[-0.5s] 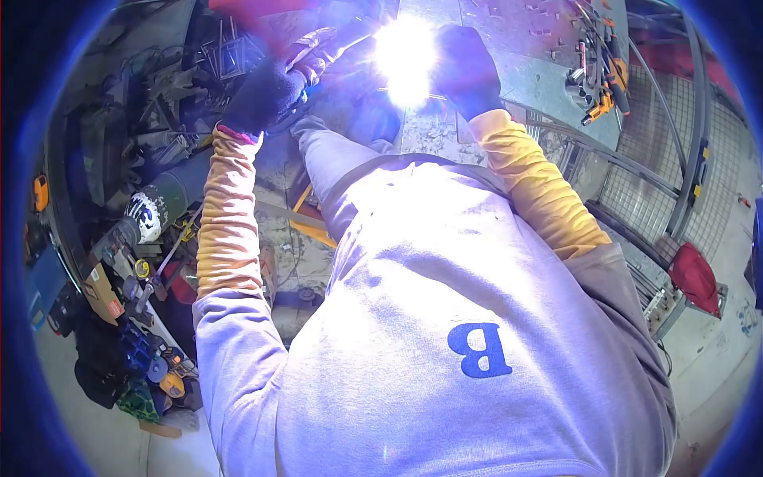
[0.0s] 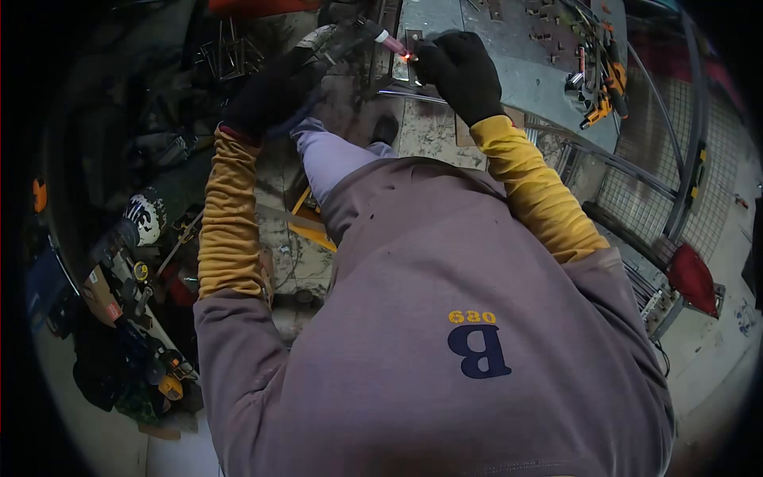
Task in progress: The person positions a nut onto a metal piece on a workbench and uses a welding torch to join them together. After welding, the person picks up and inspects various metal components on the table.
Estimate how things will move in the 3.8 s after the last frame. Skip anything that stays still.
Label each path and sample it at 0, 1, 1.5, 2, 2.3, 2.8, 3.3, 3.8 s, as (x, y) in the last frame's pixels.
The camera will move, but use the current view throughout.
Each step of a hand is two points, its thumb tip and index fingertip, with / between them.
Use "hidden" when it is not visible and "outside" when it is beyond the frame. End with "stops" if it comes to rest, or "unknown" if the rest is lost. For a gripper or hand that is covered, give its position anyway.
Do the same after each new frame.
TIG welding torch with pink nozzle: (334, 39) (167, 79) (204, 38) (271, 34) (341, 11) outside outside outside
metal plate with welded nut: (412, 57) (421, 62) (424, 64) (442, 68) (509, 57) (540, 9) hidden hidden
flat metal strip: hidden outside outside outside outside outside (499, 2) (439, 12)
left hand: (318, 75)/(324, 51) (163, 80)/(177, 68) (200, 41)/(211, 30) (292, 40)/(290, 49) (356, 18)/(354, 23) (405, 12)/(384, 7) (403, 13)/(383, 5) (389, 11)/(374, 11)
right hand: (421, 53)/(429, 51) (467, 85)/(458, 97) (444, 86)/(432, 99) (464, 88)/(456, 100) (527, 79)/(508, 81) (545, 19)/(533, 22) (519, 23)/(519, 27) (465, 31)/(470, 30)

